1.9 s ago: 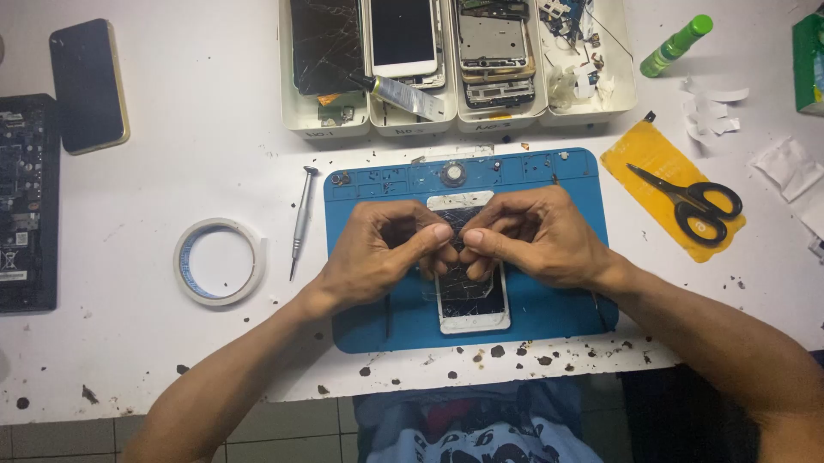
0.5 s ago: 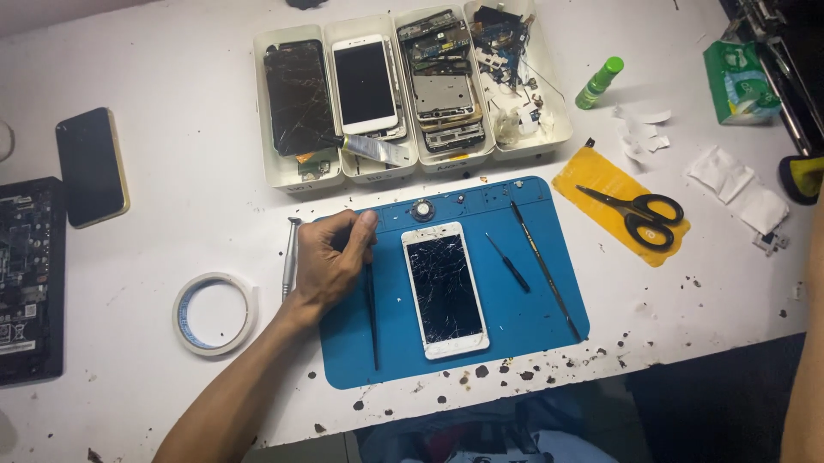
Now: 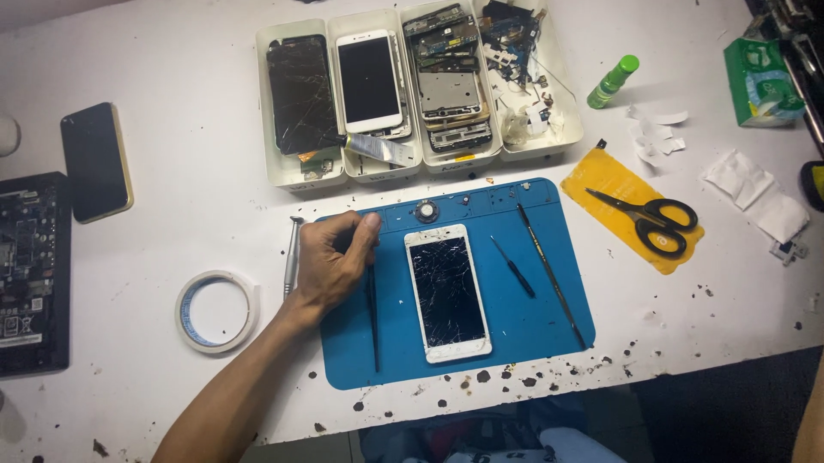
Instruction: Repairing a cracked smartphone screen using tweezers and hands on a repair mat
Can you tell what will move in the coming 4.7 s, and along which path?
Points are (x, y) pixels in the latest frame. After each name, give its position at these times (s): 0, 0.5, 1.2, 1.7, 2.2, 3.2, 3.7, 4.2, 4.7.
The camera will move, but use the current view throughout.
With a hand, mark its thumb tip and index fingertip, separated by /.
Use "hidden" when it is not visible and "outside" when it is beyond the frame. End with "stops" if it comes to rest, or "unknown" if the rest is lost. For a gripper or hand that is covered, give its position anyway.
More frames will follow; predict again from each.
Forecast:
white smartphone with cracked screen: (448, 293) (448, 293) (447, 301) (448, 259) (452, 236) (440, 223) (440, 235) (446, 254) (439, 268)
left hand: (377, 212)/(380, 249) (428, 294)/(410, 225) (443, 338)/(416, 249) (426, 283)/(433, 263) (425, 299)/(435, 255) (418, 298)/(425, 238) (413, 278)/(425, 253) (412, 273)/(423, 251) (398, 257)/(411, 242)

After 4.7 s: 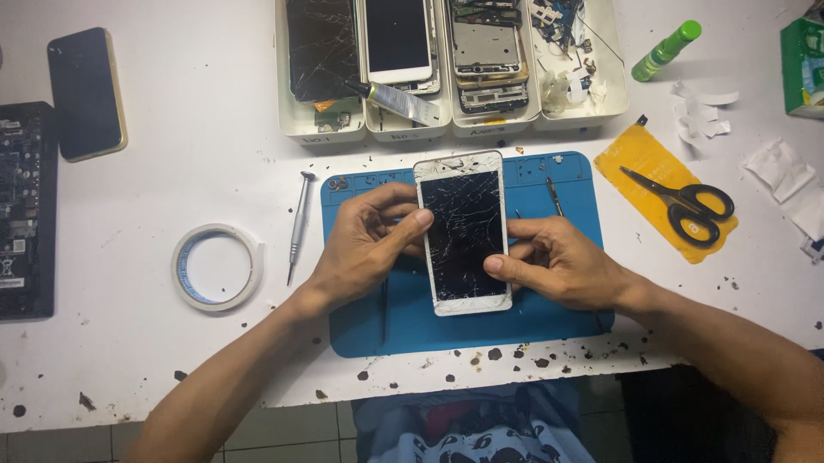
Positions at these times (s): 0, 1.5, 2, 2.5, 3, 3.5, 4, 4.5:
white smartphone with cracked screen: (463, 234) (485, 291) (474, 246) (462, 225) (475, 201) (476, 197) (467, 207) (466, 209)
left hand: (427, 217)/(440, 203) (460, 245)/(480, 232) (458, 255)/(459, 265) (450, 235)/(454, 247) (467, 283)/(466, 212) (446, 262)/(463, 202) (436, 245)/(449, 220) (435, 225)/(449, 227)
right hand: (492, 264)/(471, 243) (517, 219)/(487, 240) (490, 261)/(504, 297) (485, 295)/(499, 304) (490, 273)/(502, 286) (490, 274)/(501, 283) (485, 285)/(491, 292) (484, 286)/(491, 295)

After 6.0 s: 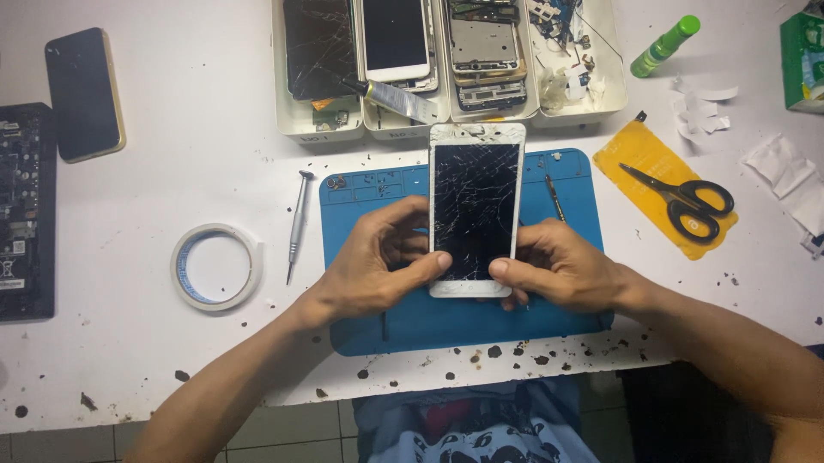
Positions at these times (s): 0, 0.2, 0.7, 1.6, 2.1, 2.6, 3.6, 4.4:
white smartphone with cracked screen: (475, 211) (462, 230) (459, 236) (462, 238) (462, 240) (458, 251) (449, 254) (450, 248)
left hand: (449, 256)/(460, 215) (429, 236)/(433, 175) (412, 214)/(424, 176) (415, 230)/(425, 175) (421, 232)/(427, 178) (432, 228)/(434, 186) (436, 219)/(431, 195) (430, 213)/(421, 169)
right hand: (493, 272)/(496, 291) (487, 287)/(486, 301) (485, 293)/(490, 309) (484, 296)/(489, 312) (483, 295)/(486, 310) (477, 302)/(484, 317) (471, 305)/(481, 322) (482, 292)/(491, 310)

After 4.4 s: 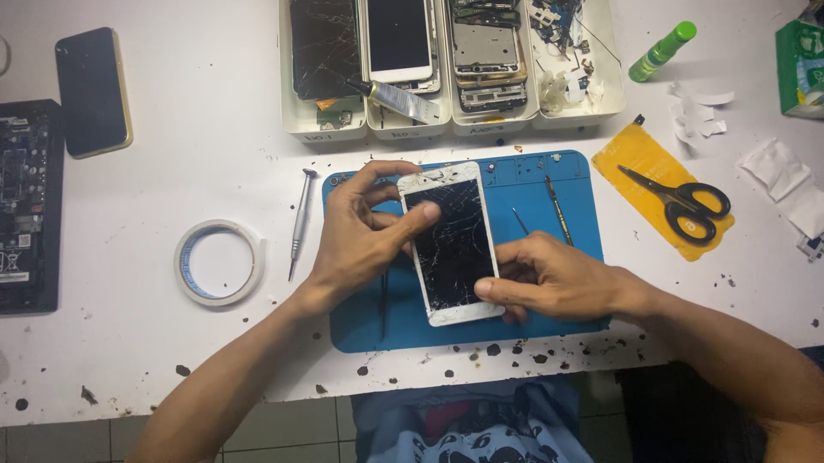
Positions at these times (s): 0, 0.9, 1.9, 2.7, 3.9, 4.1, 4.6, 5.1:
white smartphone with cracked screen: (451, 244) (464, 251) (462, 266) stops
left hand: (431, 209)/(423, 166) (435, 265)/(429, 178) (419, 243)/(405, 207) (434, 335)/(426, 206) (429, 323)/(441, 249) (429, 322)/(443, 250) (419, 307)/(437, 257) (382, 265)/(417, 223)
right hand: (482, 289)/(491, 307) (481, 274)/(506, 294) (496, 292)/(463, 227) (464, 307)/(425, 230) (463, 275)/(445, 232) (462, 248)/(439, 229) (460, 239)/(434, 234) (438, 237)/(449, 239)

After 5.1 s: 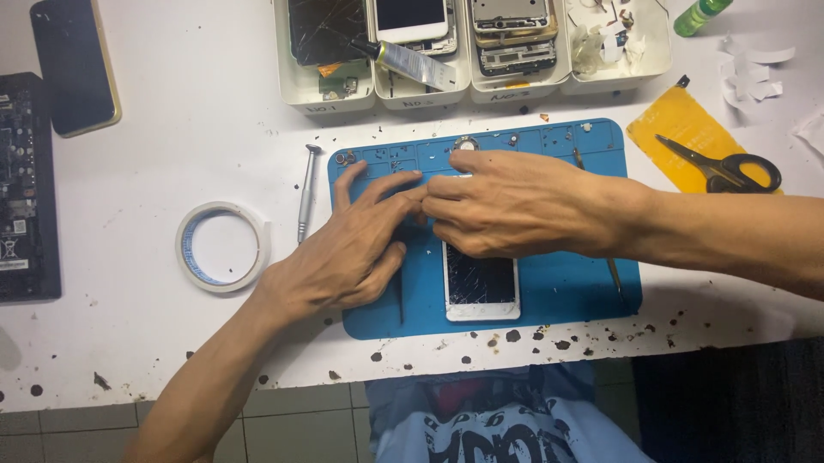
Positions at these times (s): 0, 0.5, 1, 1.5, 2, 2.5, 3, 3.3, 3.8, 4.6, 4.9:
left hand: (393, 248)/(432, 202) (402, 245)/(423, 226) (426, 241)/(440, 215) (429, 225)/(444, 204) (451, 192)/(445, 194) (459, 182)/(452, 187) (453, 183)/(456, 176) (448, 183)/(454, 174) (448, 245)/(461, 206) (451, 246)/(464, 192) (458, 248)/(463, 184)
right hand: (454, 217)/(465, 219) (452, 218)/(462, 208) (464, 209)/(472, 193) (475, 189)/(483, 176) (476, 196)/(476, 181) (481, 210)/(483, 172) (463, 194)/(461, 162) (482, 188)/(471, 184) (600, 146)/(596, 129) (633, 120)/(632, 109) (625, 125)/(630, 111)

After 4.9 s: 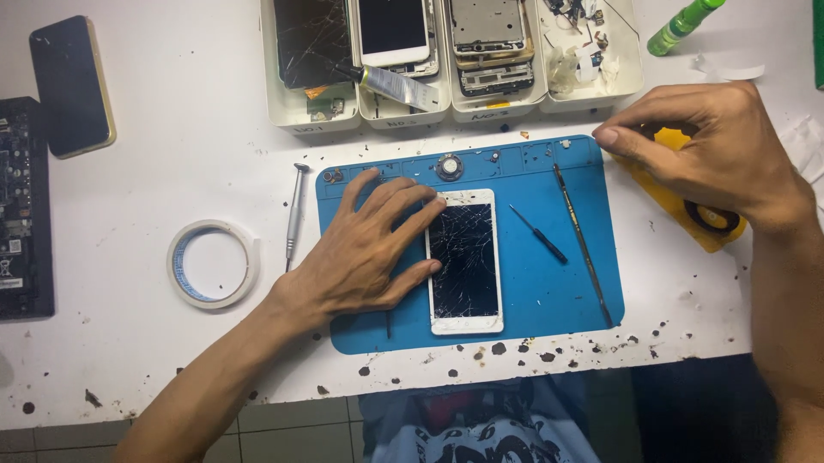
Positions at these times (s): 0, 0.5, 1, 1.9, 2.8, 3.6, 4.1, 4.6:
left hand: (440, 267)/(444, 204) (440, 267)/(450, 209) (439, 268)/(451, 210) (436, 267)/(429, 191) (434, 265)/(445, 220) (435, 265)/(446, 220) (434, 264)/(455, 228) (434, 265)/(453, 224)
right hand: (598, 146)/(603, 132) (609, 139)/(616, 123) (606, 140)/(595, 121) (480, 224)/(453, 209) (466, 237)/(445, 204) (472, 233)/(461, 212) (478, 231)/(455, 205) (474, 236)/(454, 210)

